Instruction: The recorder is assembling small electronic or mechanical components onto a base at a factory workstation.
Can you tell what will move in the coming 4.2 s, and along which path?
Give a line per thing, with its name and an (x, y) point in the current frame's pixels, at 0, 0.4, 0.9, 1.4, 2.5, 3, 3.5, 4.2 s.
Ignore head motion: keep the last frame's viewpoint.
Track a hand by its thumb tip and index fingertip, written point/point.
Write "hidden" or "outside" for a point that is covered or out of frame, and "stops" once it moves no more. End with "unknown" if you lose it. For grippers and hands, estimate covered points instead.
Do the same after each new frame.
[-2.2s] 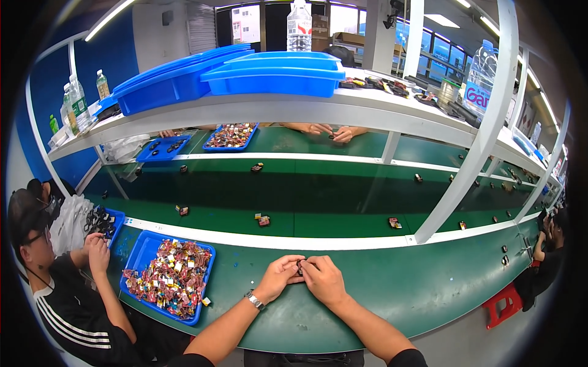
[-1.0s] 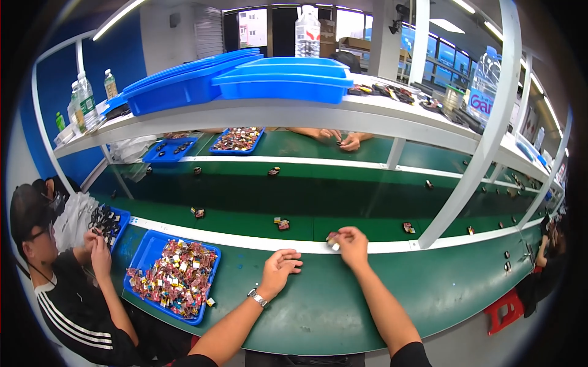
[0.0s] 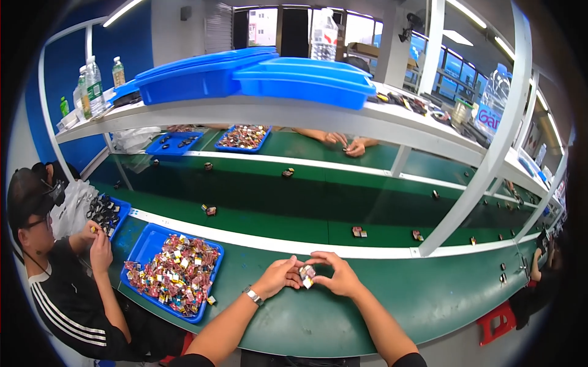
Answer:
black housing with red circuit board: (307, 273) (320, 272) (322, 271) (326, 271) (322, 270) (325, 270) (322, 271) (320, 270)
left hand: (294, 258)/(304, 266) (301, 270)/(308, 265) (304, 278)/(311, 266) (304, 276)/(310, 267) (299, 270)/(305, 265) stops
right hand: (314, 278)/(315, 252) (314, 282)/(309, 270) (311, 280)/(312, 276) (311, 280)/(311, 276) (306, 279)/(303, 271) (307, 278)/(305, 271) (312, 276)/(311, 271) (311, 277)/(311, 273)

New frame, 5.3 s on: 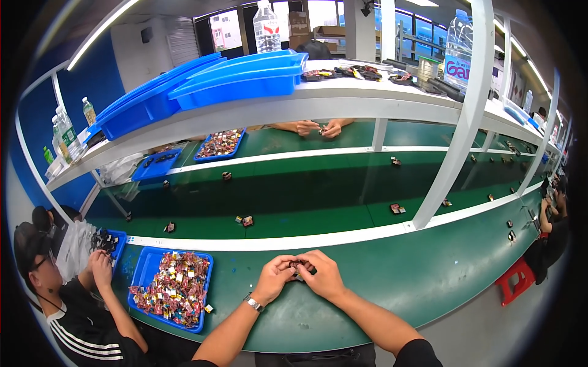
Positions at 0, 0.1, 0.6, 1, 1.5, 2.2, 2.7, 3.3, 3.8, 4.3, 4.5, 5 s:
black housing with red circuit board: (299, 268) (296, 268) (335, 238) (363, 214) stops
black housing with red circuit board: (246, 221) (246, 221) (246, 221) (219, 228) (269, 284) (278, 263) (284, 268) (279, 266) (285, 266) (299, 266) (303, 265) (306, 267)
left hand: (292, 268)/(296, 259) (292, 268)/(295, 257) (282, 258)/(285, 256) (263, 253)/(267, 250) (279, 255)/(290, 256) (290, 268)/(294, 260) (294, 272)/(297, 264) (293, 270)/(299, 263) (294, 274)/(299, 262) (291, 272)/(295, 263) stops
right hand: (301, 266)/(299, 258) (300, 263)/(299, 256) (314, 212)/(317, 206) (259, 227)/(270, 217) (308, 273)/(305, 250) (300, 272)/(298, 266) (303, 275)/(302, 270) (304, 277)/(302, 273) (302, 274)/(301, 271) (300, 277)/(299, 272) (298, 277)/(298, 272) (296, 277)/(294, 271)

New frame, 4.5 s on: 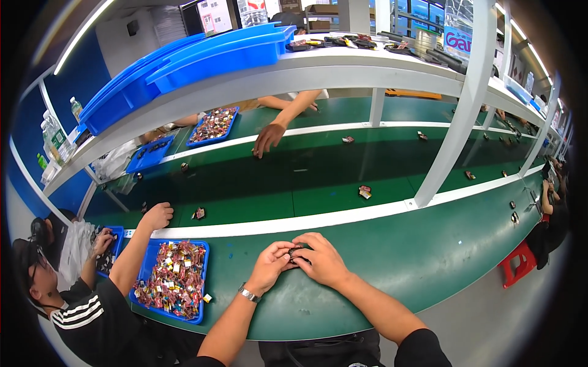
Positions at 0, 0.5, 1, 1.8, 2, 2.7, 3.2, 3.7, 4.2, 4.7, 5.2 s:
black housing with red circuit board: (296, 253) (296, 254) (298, 254) (302, 251) (304, 251) (302, 251) (293, 252) (283, 252) (284, 254) (288, 258) (288, 260)

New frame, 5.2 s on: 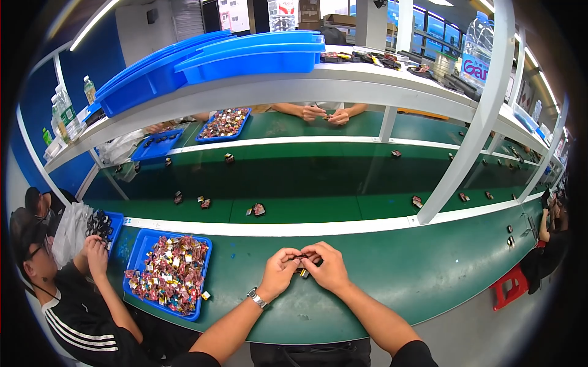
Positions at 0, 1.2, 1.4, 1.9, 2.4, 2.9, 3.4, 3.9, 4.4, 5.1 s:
black housing with red circuit board: (302, 263) (361, 212) stops
black housing with red circuit board: (258, 210) (274, 212) (277, 212) (298, 247) (302, 264) (297, 259) (303, 260) (308, 261) (310, 260) (304, 257)
left hand: (297, 260)/(300, 254) (272, 217)/(260, 198) (275, 217)/(266, 201) (301, 252)/(292, 231) (303, 258)/(301, 252) (299, 258)/(304, 244) (302, 264)/(308, 247) (301, 261)/(308, 248) (298, 257)/(305, 247) (297, 255)/(304, 245)
right hand: (305, 259)/(305, 250) (322, 236)/(326, 222) (313, 243)/(314, 231) (309, 244)/(306, 235) (311, 255)/(306, 243) (312, 262)/(306, 254) (308, 264)/(307, 259) (308, 267)/(306, 262) (306, 262)/(304, 257) (305, 261)/(301, 254)

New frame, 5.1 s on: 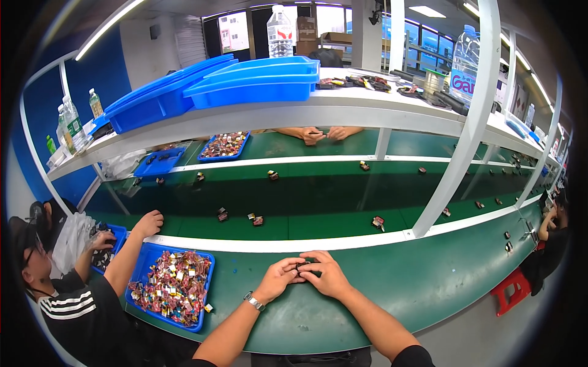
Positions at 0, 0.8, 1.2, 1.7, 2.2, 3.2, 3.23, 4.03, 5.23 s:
black housing with red circuit board: (301, 268) (303, 263) (293, 262) (291, 264) (293, 265) (296, 266) (296, 266) (280, 261) (348, 221)
black housing with red circuit board: (256, 220) (256, 220) (256, 220) (256, 220) (256, 220) (256, 220) (256, 220) (256, 220) (281, 270)
left hand: (296, 270)/(303, 260) (294, 267)/(300, 260) (292, 265)/(299, 256) (294, 265)/(301, 258) (295, 265)/(301, 258) (296, 270)/(301, 261) (296, 271)/(301, 261) (296, 264)/(300, 252) (290, 259)/(301, 265)
right hand: (303, 275)/(300, 268) (302, 273)/(299, 267) (303, 270)/(300, 264) (305, 271)/(302, 263) (304, 269)/(302, 263) (302, 271)/(301, 266) (302, 271)/(301, 266) (302, 266)/(302, 254) (310, 271)/(308, 249)

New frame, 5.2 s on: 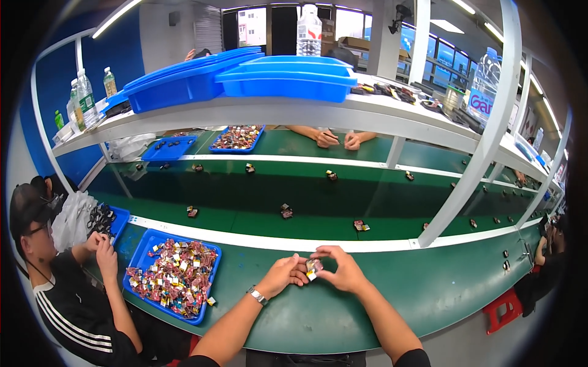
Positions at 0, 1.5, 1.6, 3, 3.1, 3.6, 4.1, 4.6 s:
black housing with red circuit board: (313, 268) (323, 265) (324, 265) (341, 267) (342, 266) (340, 266) (346, 265) (343, 262)
left hand: (298, 259)/(309, 266) (308, 270)/(314, 262) (308, 272)/(314, 262) (302, 268)/(310, 262) stops
right hand: (318, 272)/(319, 250) (318, 276)/(316, 272) (317, 276)/(316, 272) (310, 275)/(308, 270) stops

